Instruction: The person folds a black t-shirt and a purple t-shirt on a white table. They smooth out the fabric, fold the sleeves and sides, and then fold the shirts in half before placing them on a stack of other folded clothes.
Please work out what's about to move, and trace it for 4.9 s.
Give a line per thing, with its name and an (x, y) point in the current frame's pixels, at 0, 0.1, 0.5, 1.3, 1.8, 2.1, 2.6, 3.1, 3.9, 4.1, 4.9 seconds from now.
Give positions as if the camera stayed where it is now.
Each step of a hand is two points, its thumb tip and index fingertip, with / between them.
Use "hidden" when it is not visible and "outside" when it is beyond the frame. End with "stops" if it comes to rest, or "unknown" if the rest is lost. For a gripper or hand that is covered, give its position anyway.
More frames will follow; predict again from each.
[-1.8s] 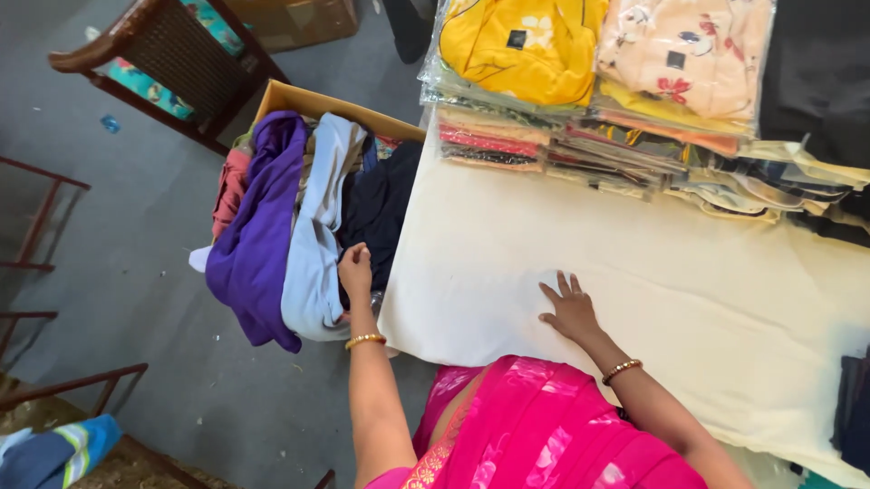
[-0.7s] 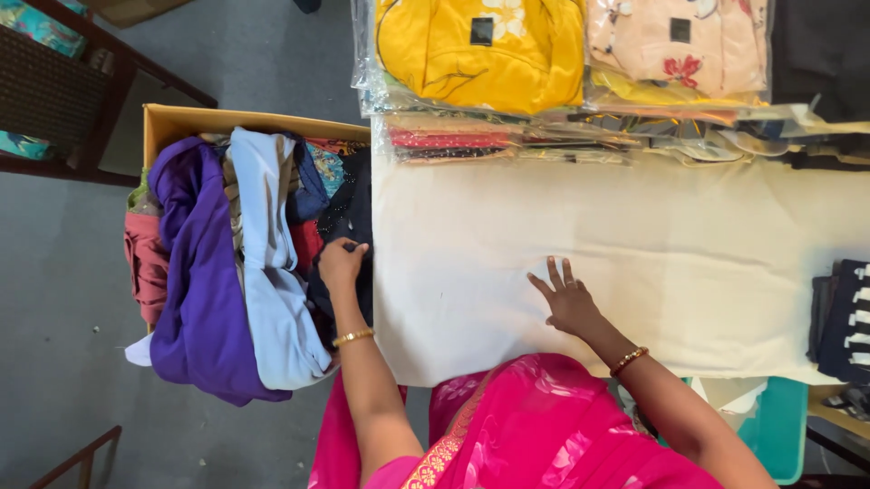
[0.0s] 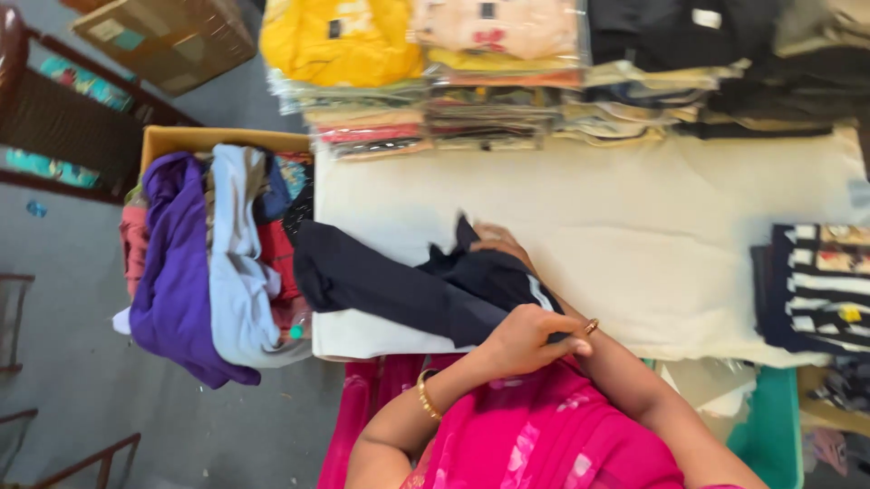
black t-shirt: (424, 288) (487, 299) (685, 312) outside (536, 204) (534, 188) (545, 184) (533, 174) (537, 172) (532, 189) (551, 187)
left hand: (588, 352)/(580, 342) (620, 372)/(616, 367) (713, 403)/(714, 395) (543, 283)/(546, 272) (374, 293)/(358, 285) (434, 220)/(431, 211) (403, 152)/(409, 147) (384, 152)/(389, 152) (389, 250)/(375, 230) (399, 291)/(365, 277) (421, 294)/(412, 278)
right hand: (486, 258)/(475, 243) (514, 265)/(494, 252) (601, 258)/(594, 248) (749, 28)/(740, 16) (484, 270)/(467, 254) (618, 230)/(619, 218) (645, 204)/(659, 192) (609, 192)/(619, 177) (642, 274)/(661, 251) (642, 292)/(667, 274) (623, 275)/(638, 254)

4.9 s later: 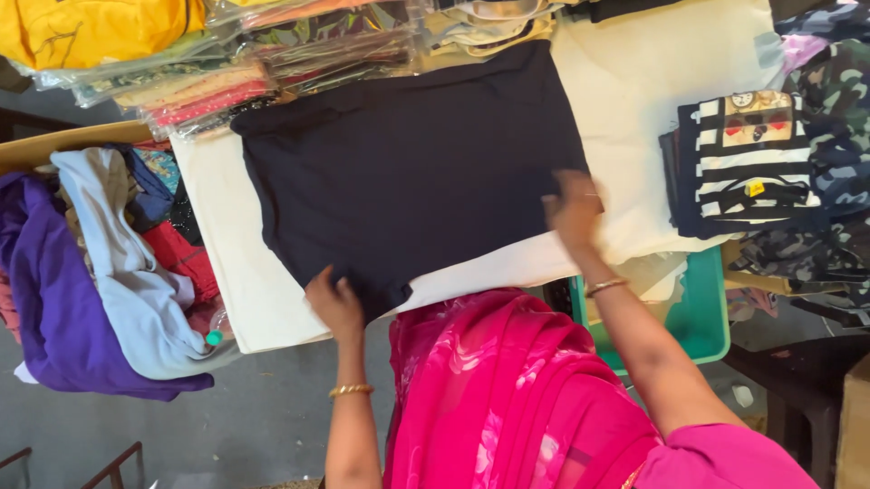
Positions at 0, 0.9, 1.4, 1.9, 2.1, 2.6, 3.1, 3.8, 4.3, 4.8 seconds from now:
black t-shirt: (411, 170) (424, 171) (421, 170) (420, 178) (420, 182) (429, 178) (420, 182) (430, 176) (432, 155) (429, 152)
left hand: (344, 281)/(330, 268) (418, 210)/(411, 180) (387, 192)/(376, 165) (316, 176)/(288, 155) (417, 190)/(406, 155) (335, 203)/(310, 179) (324, 263)/(296, 243) (362, 305)/(368, 309) (306, 230)/(304, 225) (302, 246)/(266, 243)
right hand: (547, 199)/(558, 174) (426, 227)/(417, 196) (433, 188)/(430, 152) (529, 106)/(537, 86) (430, 175)/(428, 140) (541, 156)/(560, 128) (566, 197)/(586, 167) (597, 202)/(611, 181) (605, 162)/(620, 153) (579, 164)/(595, 176)

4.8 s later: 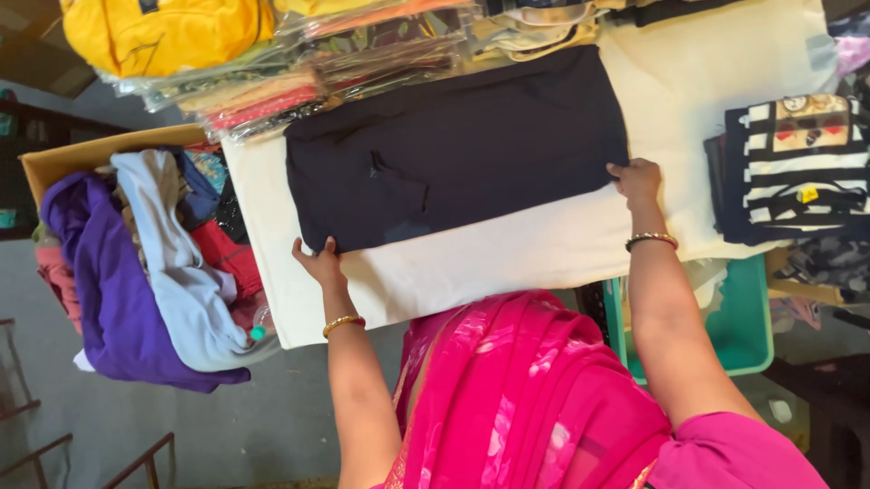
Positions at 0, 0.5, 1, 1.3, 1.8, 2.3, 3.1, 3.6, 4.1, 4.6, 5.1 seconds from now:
black t-shirt: (455, 149) (466, 167) (472, 173) (471, 175) (473, 161) (469, 173) (462, 175) (465, 178) (471, 184) (480, 180) (475, 193)
left hand: (332, 239)/(299, 236) (347, 281)/(314, 273) (458, 256)/(456, 226) (373, 257)/(354, 237) (367, 235)/(353, 227) (362, 270)/(340, 247) (400, 274)/(383, 245) (351, 266)/(317, 242) (353, 275)/(319, 243) (392, 188)/(375, 158) (342, 190)/(348, 182)
right hand: (604, 162)/(621, 174) (638, 185)/(657, 178) (478, 262)/(468, 226) (585, 193)/(600, 159) (613, 175)/(623, 169) (629, 193)/(649, 173) (575, 209)/(590, 171) (632, 189)/(652, 171) (636, 194)/(656, 167) (589, 159)/(584, 124) (613, 127)/(614, 115)

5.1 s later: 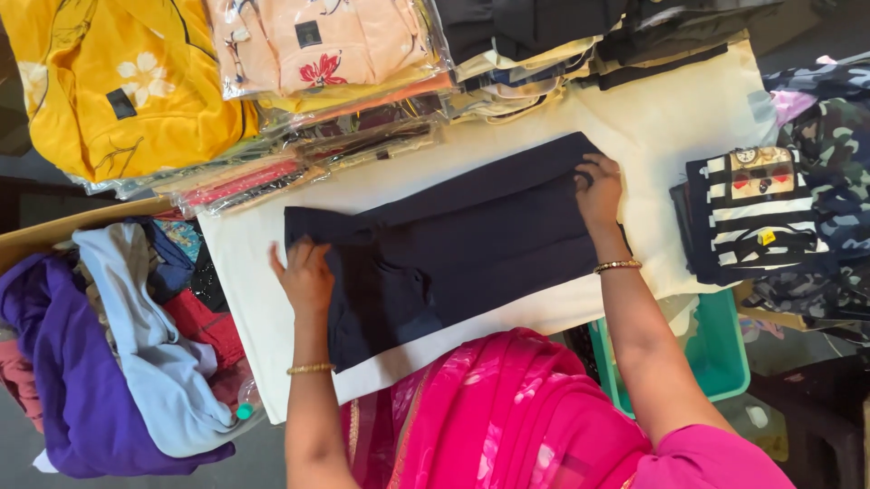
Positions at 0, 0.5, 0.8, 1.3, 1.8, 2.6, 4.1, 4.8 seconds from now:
left hand: (319, 256)/(326, 248) (354, 305)/(363, 273) (363, 308)/(369, 284) (411, 245)/(405, 219) (367, 246)/(347, 226) (296, 265)/(274, 265) (350, 306)/(314, 298) (375, 324)/(349, 313)
right hand: (578, 180)/(579, 169) (586, 184)/(578, 179) (587, 197)/(578, 193) (426, 265)/(414, 234) (486, 221)/(491, 185) (549, 170)/(562, 144) (567, 239)/(575, 222) (578, 243)/(577, 233)

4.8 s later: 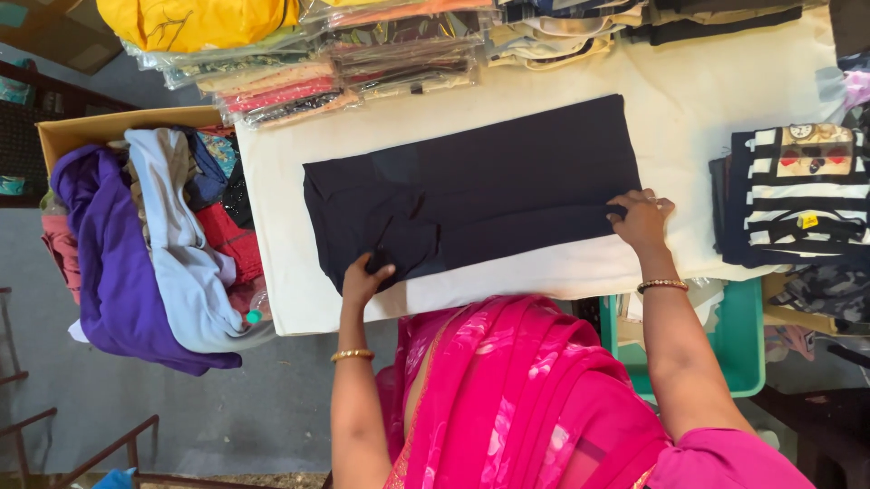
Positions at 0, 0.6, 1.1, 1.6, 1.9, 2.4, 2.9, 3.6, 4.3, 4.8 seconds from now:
black t-shirt: (472, 193) (469, 195) (469, 192) (465, 192) (466, 191) (475, 194) (454, 199) (437, 207) (439, 207) (404, 211)
left hand: (393, 267)/(370, 254) (399, 244)/(398, 244) (375, 230)/(360, 214) (362, 263)/(345, 236) (360, 257)/(342, 232) (437, 245)/(431, 217) (488, 196)/(493, 186) (505, 203)/(494, 185) (516, 218)/(508, 197) (427, 235)/(430, 223)
right hand: (609, 217)/(609, 206) (616, 216)/(615, 207) (619, 196)/(632, 179) (622, 192)/(638, 180) (621, 186)/(642, 161) (612, 177)/(636, 161) (555, 172)/(567, 155) (519, 229)/(516, 191) (551, 207)/(567, 176) (447, 243)/(435, 216)

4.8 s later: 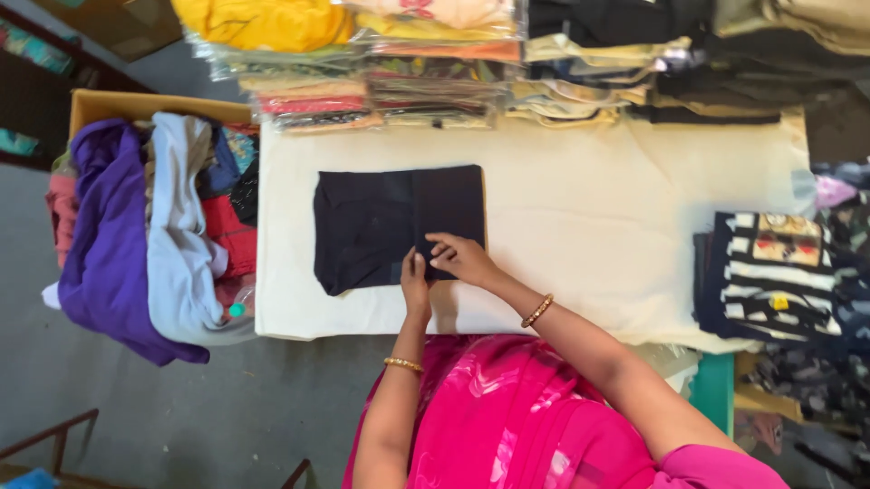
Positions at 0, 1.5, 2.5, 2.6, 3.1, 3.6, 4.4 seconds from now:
black t-shirt: (400, 227) (387, 256) (426, 197) (442, 181) (454, 222) (449, 225) (455, 234)
left hand: (416, 255)/(421, 246) (357, 307)/(343, 303) (358, 191)/(350, 185) (370, 188)/(364, 180) (386, 281)/(391, 273) (398, 248)/(394, 249) (406, 242)/(394, 227)
right hand: (434, 263)/(428, 236) (337, 217)/(331, 215) (498, 169)/(499, 160) (523, 167)/(524, 159) (527, 290)/(521, 284) (501, 251)/(508, 255) (500, 240)/(515, 224)

